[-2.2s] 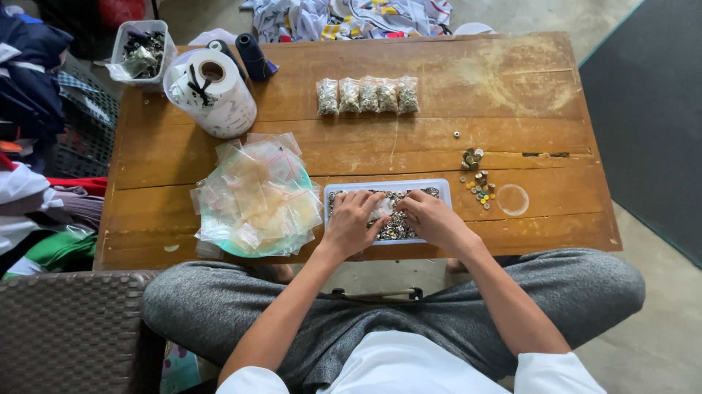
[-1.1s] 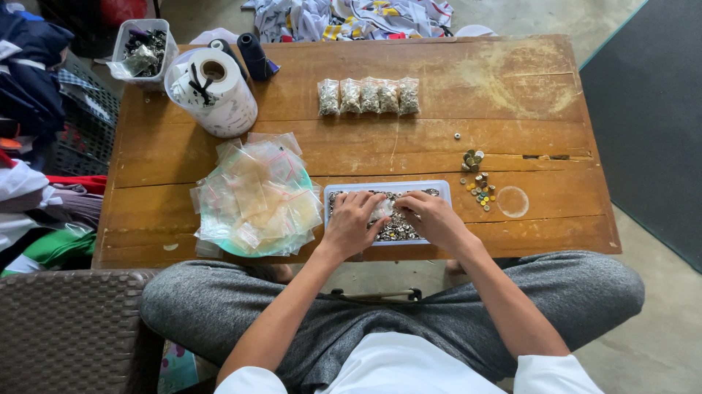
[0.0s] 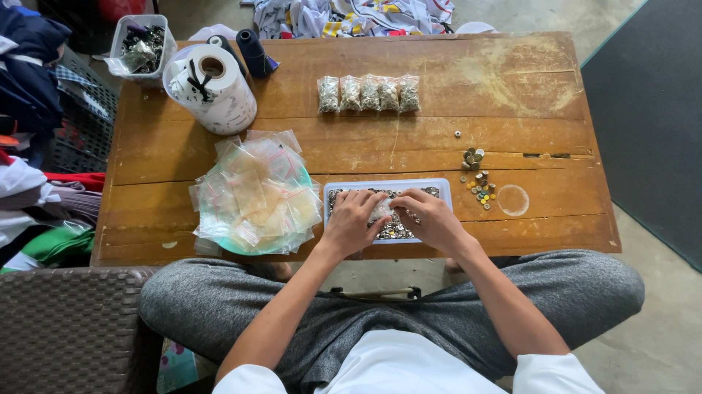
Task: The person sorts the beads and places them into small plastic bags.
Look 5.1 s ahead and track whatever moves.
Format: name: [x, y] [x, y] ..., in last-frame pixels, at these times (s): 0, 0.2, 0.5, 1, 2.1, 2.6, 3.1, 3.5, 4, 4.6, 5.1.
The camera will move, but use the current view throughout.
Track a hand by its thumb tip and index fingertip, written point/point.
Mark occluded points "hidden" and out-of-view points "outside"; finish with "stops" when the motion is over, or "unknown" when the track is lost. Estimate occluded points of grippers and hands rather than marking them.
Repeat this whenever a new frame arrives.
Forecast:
right hand: [400, 211]/[389, 205] [398, 210]/[388, 206] [401, 204]/[394, 194] [397, 218]/[393, 213] [400, 207]/[393, 203] [397, 201]/[392, 189] [392, 224]/[388, 216] [398, 212]/[393, 209] [395, 208]/[394, 202] [406, 208]/[397, 207] [396, 208]/[385, 203]

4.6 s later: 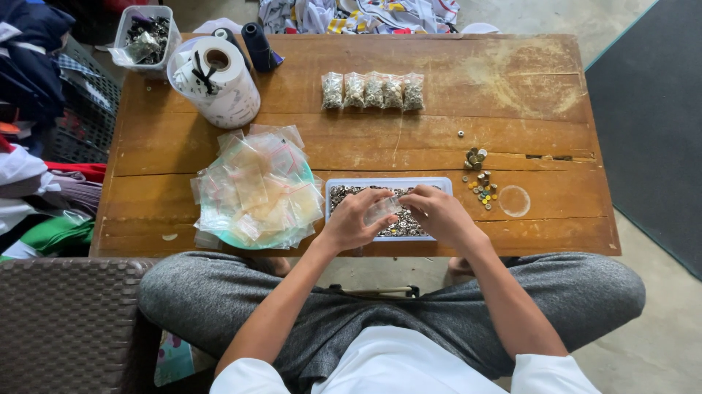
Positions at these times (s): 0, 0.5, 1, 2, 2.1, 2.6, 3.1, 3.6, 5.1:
right hand: [410, 208]/[402, 207] [402, 207]/[390, 202] [396, 225]/[388, 204] [404, 206]/[396, 203] [409, 207]/[395, 199] [408, 209]/[392, 200] [409, 203]/[393, 191] [395, 209]/[383, 185] [402, 220]/[400, 211]

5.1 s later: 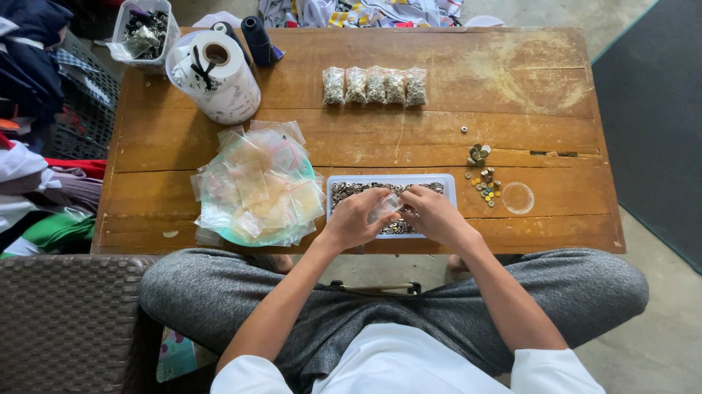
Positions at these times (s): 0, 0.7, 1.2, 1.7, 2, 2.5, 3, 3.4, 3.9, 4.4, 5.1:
right hand: [404, 216]/[402, 206] [406, 206]/[401, 198] [398, 205]/[397, 198] [396, 207]/[394, 204] [395, 206]/[394, 204] [400, 202]/[396, 194] [399, 206]/[396, 198] [387, 217]/[386, 205] [396, 208]/[389, 199] [392, 218]/[386, 194] [408, 213]/[400, 207]

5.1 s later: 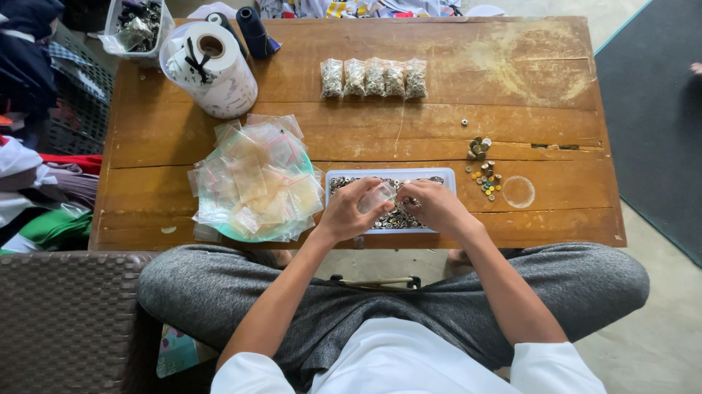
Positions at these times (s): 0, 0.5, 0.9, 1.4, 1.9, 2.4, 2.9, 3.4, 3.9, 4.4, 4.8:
right hand: [407, 207]/[399, 200] [396, 199]/[387, 191] [400, 193]/[393, 183] [398, 221]/[394, 217] [402, 209]/[394, 205] [404, 200]/[392, 196] [403, 191]/[397, 188] [404, 194]/[394, 190] [403, 203]/[395, 198] [407, 197]/[400, 195] [399, 194]/[390, 190]

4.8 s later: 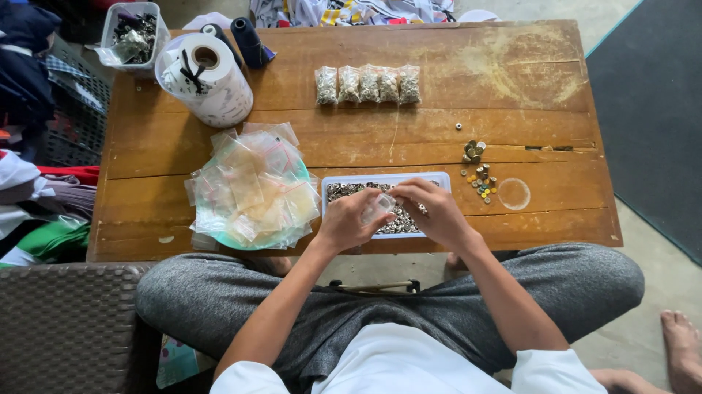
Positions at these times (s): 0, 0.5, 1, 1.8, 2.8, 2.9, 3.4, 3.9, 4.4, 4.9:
right hand: [396, 199]/[386, 195] [399, 216]/[393, 211] [399, 209]/[396, 204] [392, 202]/[391, 197] [400, 218]/[398, 215] [401, 218]/[399, 210] [399, 213]/[397, 208] [399, 202]/[389, 196] [391, 204]/[383, 199] [401, 213]/[398, 196]

